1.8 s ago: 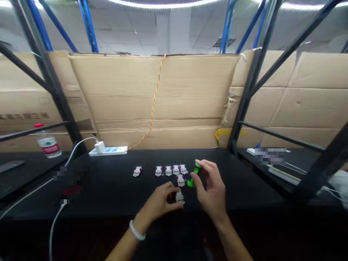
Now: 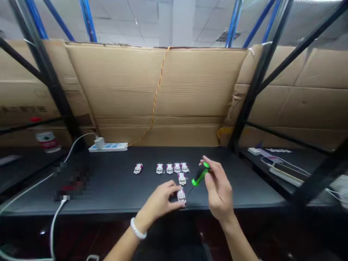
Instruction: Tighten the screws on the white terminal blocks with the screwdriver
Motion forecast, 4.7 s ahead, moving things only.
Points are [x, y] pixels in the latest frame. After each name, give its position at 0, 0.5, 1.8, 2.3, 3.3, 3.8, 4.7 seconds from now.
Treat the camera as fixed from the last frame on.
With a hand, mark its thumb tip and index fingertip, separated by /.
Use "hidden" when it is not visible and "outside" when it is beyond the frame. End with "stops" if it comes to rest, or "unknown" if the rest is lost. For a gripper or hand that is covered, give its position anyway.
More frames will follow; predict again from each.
right hand: [206, 174]/[203, 159] [200, 176]/[201, 161] [197, 175]/[201, 161] [197, 176]/[201, 163] [201, 174]/[202, 161] stops

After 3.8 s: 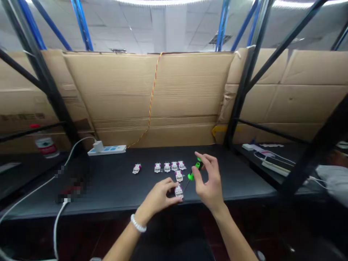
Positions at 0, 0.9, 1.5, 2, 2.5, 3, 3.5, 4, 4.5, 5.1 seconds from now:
green and black screwdriver: [192, 174] [190, 175] [191, 174] [191, 174] [191, 174] [191, 174] [192, 174] [192, 174] [199, 172] [200, 172]
left hand: [182, 201]/[181, 189] [182, 200]/[180, 190] [182, 201]/[180, 190] [182, 200]/[180, 190] [183, 200]/[181, 190] [182, 200]/[180, 191] [182, 200]/[180, 190] [182, 200]/[180, 190] [177, 198]/[182, 186] [173, 191]/[175, 198]
right hand: [196, 167]/[195, 154] [195, 169]/[193, 154] [196, 170]/[194, 155] [194, 169]/[195, 154] [190, 170]/[195, 156] [189, 169]/[197, 159] [197, 169]/[198, 153] [195, 168]/[199, 152] [203, 166]/[205, 151] [203, 166]/[205, 151]

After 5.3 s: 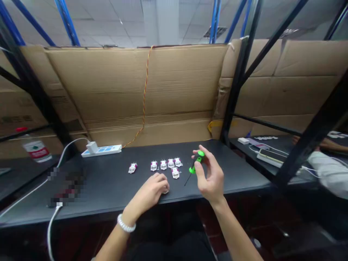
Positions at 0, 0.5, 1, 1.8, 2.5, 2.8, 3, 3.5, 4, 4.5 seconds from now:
green and black screwdriver: [194, 167] [193, 168] [193, 168] [191, 168] [178, 173] [175, 176] [175, 176] stops
left hand: [165, 186]/[168, 193] [164, 186]/[165, 192] [164, 185]/[165, 191] [165, 182]/[169, 178] [163, 199]/[168, 186] [165, 199]/[168, 187] [165, 199]/[168, 186] [166, 199]/[168, 188] stops
right hand: [197, 163]/[199, 148] [196, 163]/[197, 147] [196, 163]/[197, 148] [192, 164]/[193, 150] [180, 170]/[184, 158] [176, 173]/[180, 160] [175, 173]/[180, 160] [174, 174]/[174, 160] [175, 171]/[177, 158] [175, 171]/[177, 158]

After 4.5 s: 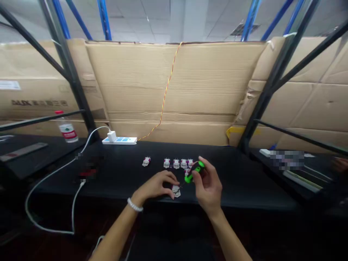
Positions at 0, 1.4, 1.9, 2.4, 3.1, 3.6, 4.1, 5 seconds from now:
green and black screwdriver: [190, 177] [186, 177] [191, 185] [183, 176] [187, 178] [184, 179] [186, 179] [189, 179]
left hand: [178, 201]/[180, 187] [178, 201]/[180, 188] [178, 201]/[180, 187] [178, 194]/[178, 191] stops
right hand: [193, 172]/[197, 159] [192, 175]/[191, 159] [191, 177]/[201, 165] [185, 173]/[184, 160] [190, 170]/[190, 159] [182, 172]/[186, 161] [185, 169]/[186, 158] [190, 170]/[191, 159]

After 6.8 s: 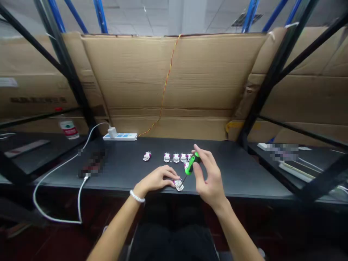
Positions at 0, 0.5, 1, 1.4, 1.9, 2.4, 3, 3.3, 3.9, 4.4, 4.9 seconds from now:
green and black screwdriver: [189, 169] [188, 168] [189, 169] [188, 169] [188, 169] [189, 169] [189, 168] [188, 169] [189, 167] [196, 167] [203, 165]
left hand: [178, 186]/[181, 182] [178, 185]/[181, 181] [178, 186]/[181, 182] [178, 185]/[181, 181] [178, 186]/[181, 182] [177, 186]/[181, 181] [181, 191]/[181, 181] [179, 189]/[180, 181] [177, 187]/[179, 181] [180, 187]/[181, 182] [182, 179]/[180, 183]
right hand: [196, 163]/[191, 148] [195, 163]/[191, 145] [193, 163]/[190, 146] [190, 163]/[190, 148] [189, 163]/[191, 150] [192, 163]/[191, 150] [196, 164]/[194, 145] [188, 163]/[191, 148] [191, 164]/[195, 145] [199, 164]/[206, 147] [207, 162]/[215, 147]

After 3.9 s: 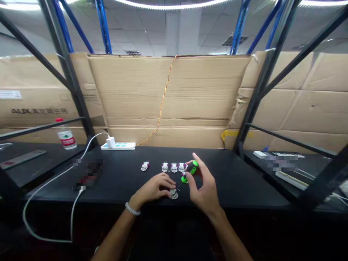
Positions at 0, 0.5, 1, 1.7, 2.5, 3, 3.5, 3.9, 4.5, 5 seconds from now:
green and black screwdriver: [186, 177] [193, 177] [200, 175] [211, 173] [212, 172] [215, 172] [215, 172] [214, 172] [213, 174] [213, 177]
white terminal block: [174, 194] [174, 193] [175, 194] [175, 193] hidden hidden [178, 179] stops
white terminal block: [145, 166] [145, 166] [145, 166] [145, 166] [145, 166] [145, 166] [145, 166] [145, 166] [144, 172] [183, 195]
left hand: [176, 198]/[177, 192] [178, 198]/[179, 192] [181, 189]/[179, 194] [178, 197]/[183, 192] [174, 190]/[180, 193] [178, 184]/[182, 186] [178, 184]/[180, 179] [180, 184]/[183, 177] [142, 176]/[149, 170] [184, 203]/[187, 189]
right hand: [188, 173]/[192, 154] [197, 173]/[202, 156] [204, 172]/[211, 157] [215, 168]/[223, 155] [214, 168]/[221, 156] [217, 168]/[223, 155] [218, 167]/[224, 155] [217, 169]/[223, 156] [218, 170]/[223, 157] [217, 171]/[220, 160]

